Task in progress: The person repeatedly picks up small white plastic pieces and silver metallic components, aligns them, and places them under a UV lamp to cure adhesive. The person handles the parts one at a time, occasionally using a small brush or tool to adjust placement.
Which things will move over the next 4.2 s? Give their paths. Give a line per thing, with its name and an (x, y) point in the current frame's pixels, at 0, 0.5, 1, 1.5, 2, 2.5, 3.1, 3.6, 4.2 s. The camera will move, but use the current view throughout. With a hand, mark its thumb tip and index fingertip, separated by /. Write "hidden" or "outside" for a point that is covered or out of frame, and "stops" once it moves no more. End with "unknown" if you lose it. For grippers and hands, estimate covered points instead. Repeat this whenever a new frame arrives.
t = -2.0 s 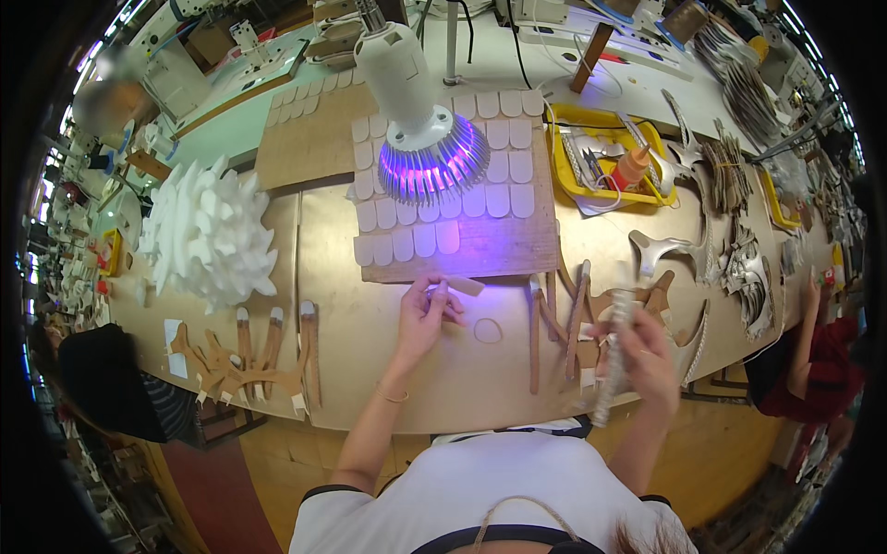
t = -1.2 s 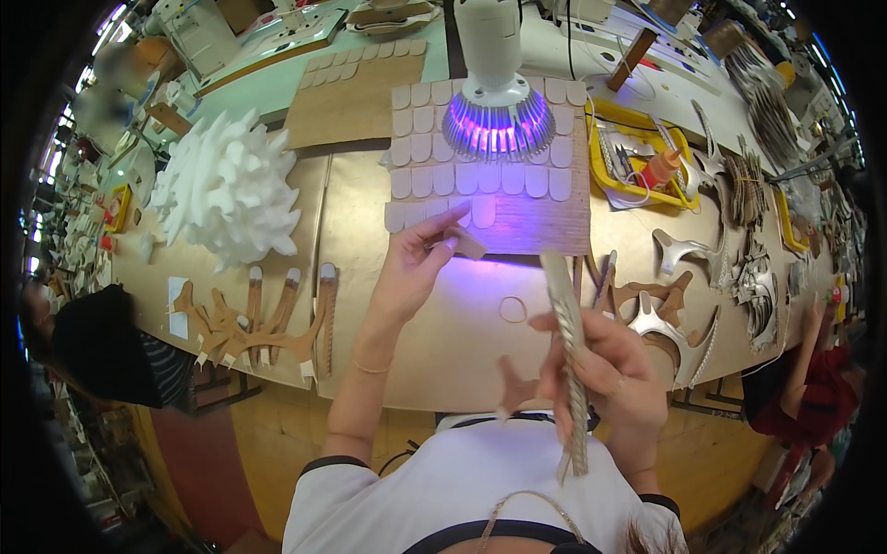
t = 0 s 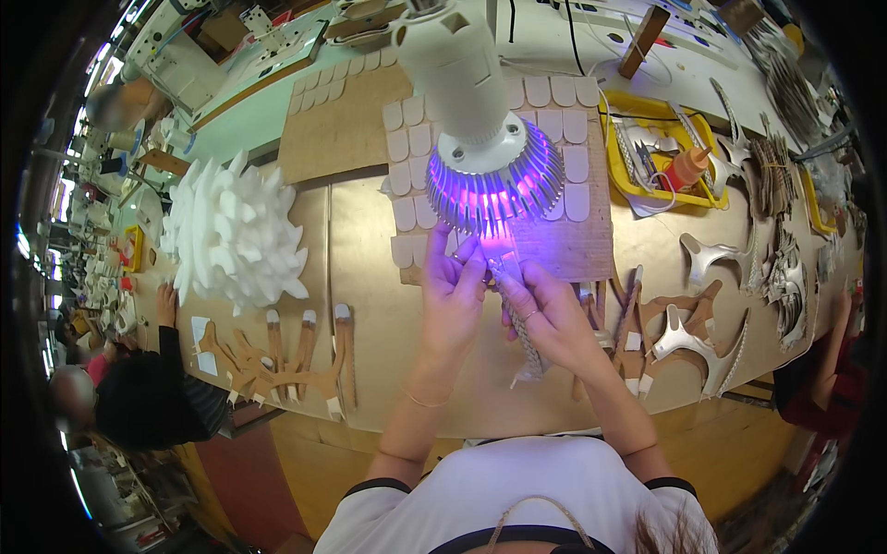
silver and tan branched sandal strap: (524, 337) (523, 330) (526, 331) (535, 325) (537, 325) (539, 329) (540, 326) (533, 316) (535, 316)
small rounded white tab: (492, 252) (500, 255) (498, 256) (502, 254) (506, 255) (511, 258) (517, 264) (494, 261) (500, 265)
left hand: (478, 249)/(456, 210) (482, 252)/(455, 213) (481, 254)/(454, 221) (489, 260)/(453, 216) (497, 267)/(458, 216) (504, 288)/(452, 217) (509, 299)/(457, 227) (499, 265)/(487, 233) (504, 264)/(507, 253)
right hand: (505, 278)/(494, 285) (508, 279)/(504, 290) (509, 283)/(510, 284) (521, 283)/(520, 286) (526, 287)/(522, 304) (528, 290)/(524, 307) (532, 296)/(532, 316) (519, 299)/(523, 309) (521, 303)/(523, 317)

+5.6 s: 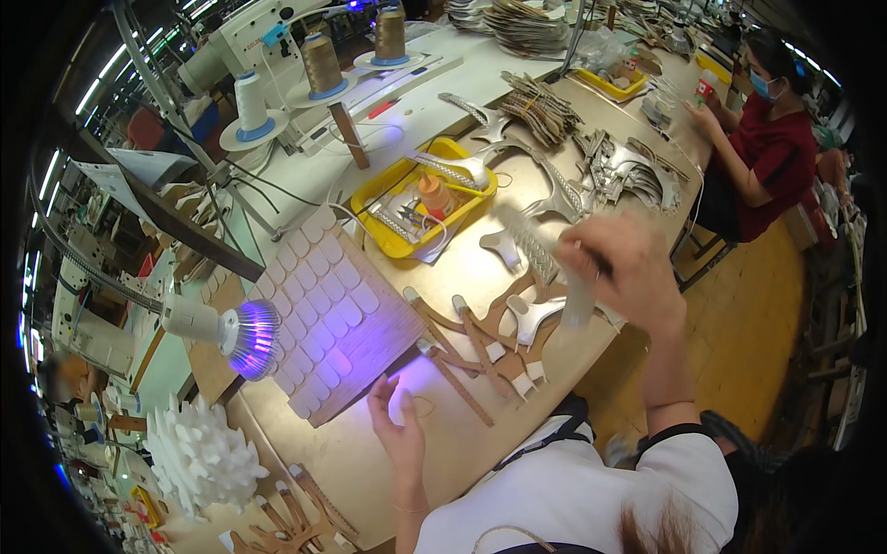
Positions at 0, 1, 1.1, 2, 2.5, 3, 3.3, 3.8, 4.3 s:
silver and tan branched sandal strap: (557, 266) (527, 146) (522, 146) (449, 176) stops
small rounded white tab: (507, 216) (470, 114) (462, 113) hidden hidden hidden hidden hidden hidden
silver and tan branched sandal strap: (322, 526) (322, 526) (322, 526) (322, 526) (322, 526) (322, 526) (316, 528) (262, 544) (499, 424)
left hand: (401, 395)/(385, 380) (428, 427)/(400, 415) (428, 427)/(401, 415) (432, 414)/(402, 403) (437, 403)/(410, 394) (327, 487)/(312, 488) (327, 500)/(320, 501) (302, 551)/(283, 539) (521, 395)/(432, 337)
right hand: (554, 254)/(571, 250) (531, 152)/(536, 148) (519, 147)/(523, 142) (522, 227)/(514, 213) (492, 335)/(487, 321) (451, 350)/(445, 334) (446, 337)/(443, 322) (424, 371)/(416, 353) (539, 390)/(504, 362)

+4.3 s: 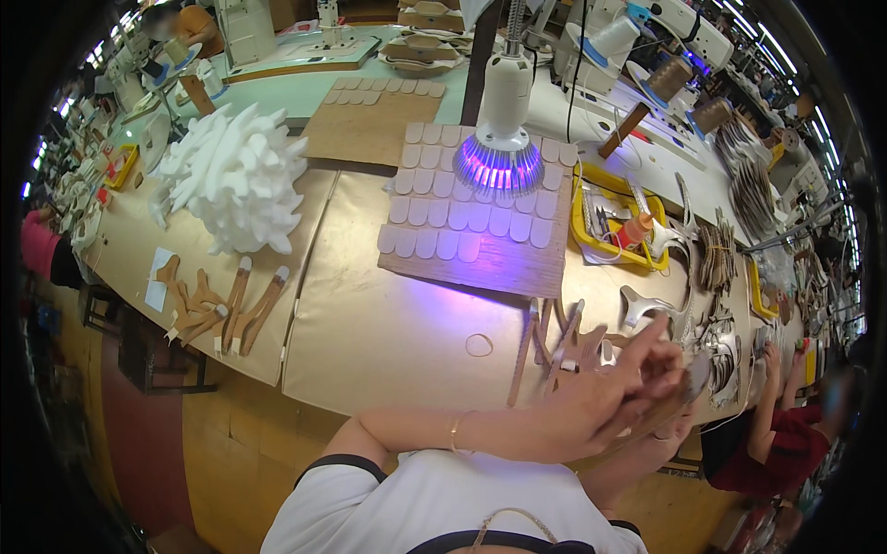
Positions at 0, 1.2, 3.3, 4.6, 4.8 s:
silver and tan branched sandal strap: (663, 404) (642, 404) (613, 356) (530, 282) (529, 281)
small rounded white tab: (470, 248) (450, 248) (501, 278) (488, 244) (487, 244)
left hand: (636, 404)/(658, 316) (441, 240)/(442, 235) (484, 283)/(487, 263) (474, 254)/(477, 234) (473, 254)/(475, 234)
right hand: (681, 406)/(655, 373) (714, 391)/(704, 368) (623, 373)/(620, 372) (501, 274)/(505, 287) (499, 275)/(505, 284)

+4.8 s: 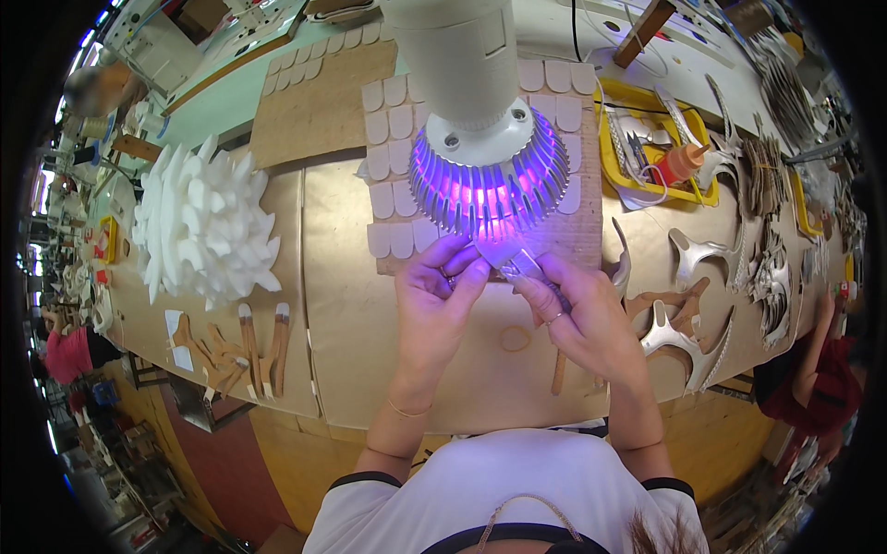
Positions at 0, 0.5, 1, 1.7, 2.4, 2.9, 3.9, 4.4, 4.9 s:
small rounded white tab: (498, 251) (498, 250) (500, 248) (502, 252) (507, 265) (497, 253) (492, 254) (496, 270) (493, 267)
left hand: (483, 262)/(481, 228) (483, 261)/(482, 230) (479, 262)/(486, 231) (489, 272)/(485, 230) (496, 300)/(461, 226) (490, 284)/(468, 219) (467, 257)/(477, 217) (469, 280)/(447, 226) (464, 262)/(486, 225)
right hand: (522, 284)/(532, 286) (524, 283)/(530, 290) (521, 285)/(529, 285) (528, 286)/(529, 301) (528, 296)/(535, 311) (522, 290)/(530, 302) (518, 296)/(527, 302) (519, 298)/(525, 311) (523, 301)/(524, 312)

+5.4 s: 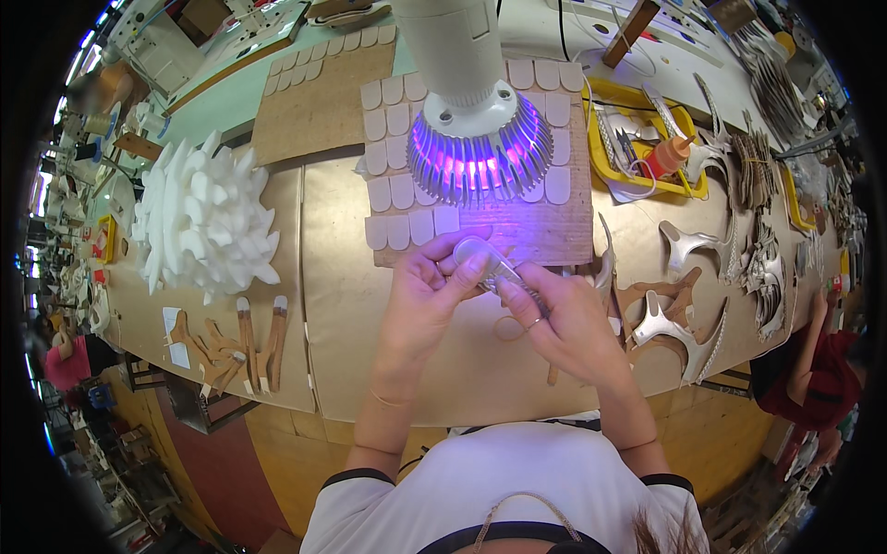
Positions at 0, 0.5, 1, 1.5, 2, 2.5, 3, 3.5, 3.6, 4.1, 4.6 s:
silver and tan branched sandal strap: (529, 294) (529, 288) (531, 283) (536, 293) (734, 357) (806, 377) (756, 253) (740, 170) (727, 161) (696, 152) (696, 152)
small rounded white tab: (474, 256) (465, 246) (469, 244) (460, 256) (733, 309) hidden (759, 197) (730, 113) (718, 106) hidden hidden
left hand: (480, 254)/(483, 231) (464, 237)/(468, 212) (467, 240)/(476, 214) (479, 263)/(472, 230) (493, 297)/(472, 255) (513, 317)/(501, 284) (509, 314)/(497, 285) (508, 315)/(497, 289) (508, 314)/(497, 288) (509, 315)/(499, 288) (520, 313)/(505, 284)
right hand: (506, 290)/(515, 294) (499, 282)/(513, 282) (506, 279)/(518, 290) (499, 284)/(507, 272) (752, 377)/(730, 347) (823, 394)/(816, 355) (752, 251)/(755, 255) (730, 169)/(737, 165) (714, 156)/(725, 146) (710, 260)/(717, 244) (603, 332)/(616, 321)

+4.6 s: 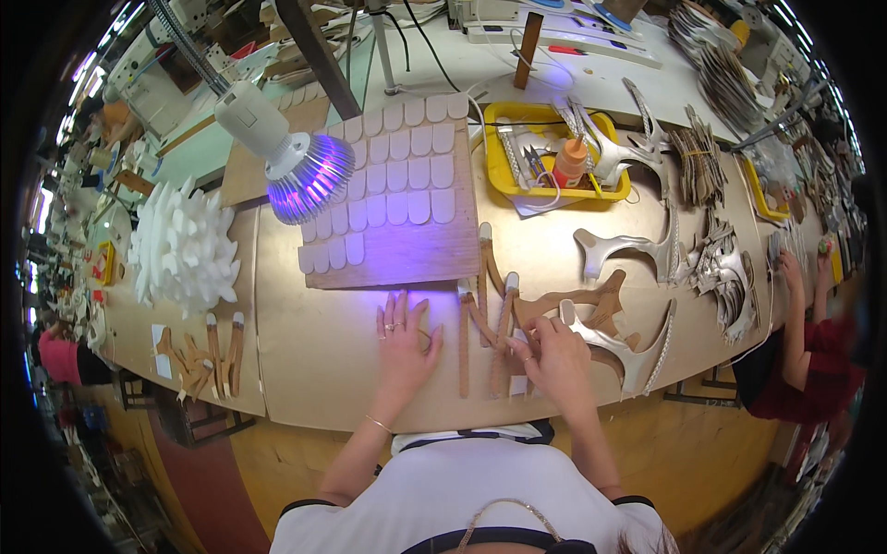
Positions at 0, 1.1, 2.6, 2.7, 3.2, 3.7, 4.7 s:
silver and tan branched sandal strap: (183, 370) (183, 371) (162, 403) (152, 404) (425, 384) (467, 349) (588, 302)
left hand: (438, 329)/(423, 303) (214, 349)/(196, 355) (171, 399)/(164, 395) (159, 397)/(156, 394) (474, 409)/(502, 389) (503, 388)/(514, 353) (365, 267)/(365, 255)
right hand: (515, 343)/(532, 333) (451, 319)/(465, 307) (477, 325)/(492, 310) (481, 326)/(496, 310) (442, 413)/(469, 347) (452, 343)/(478, 353) (597, 291)/(606, 301)

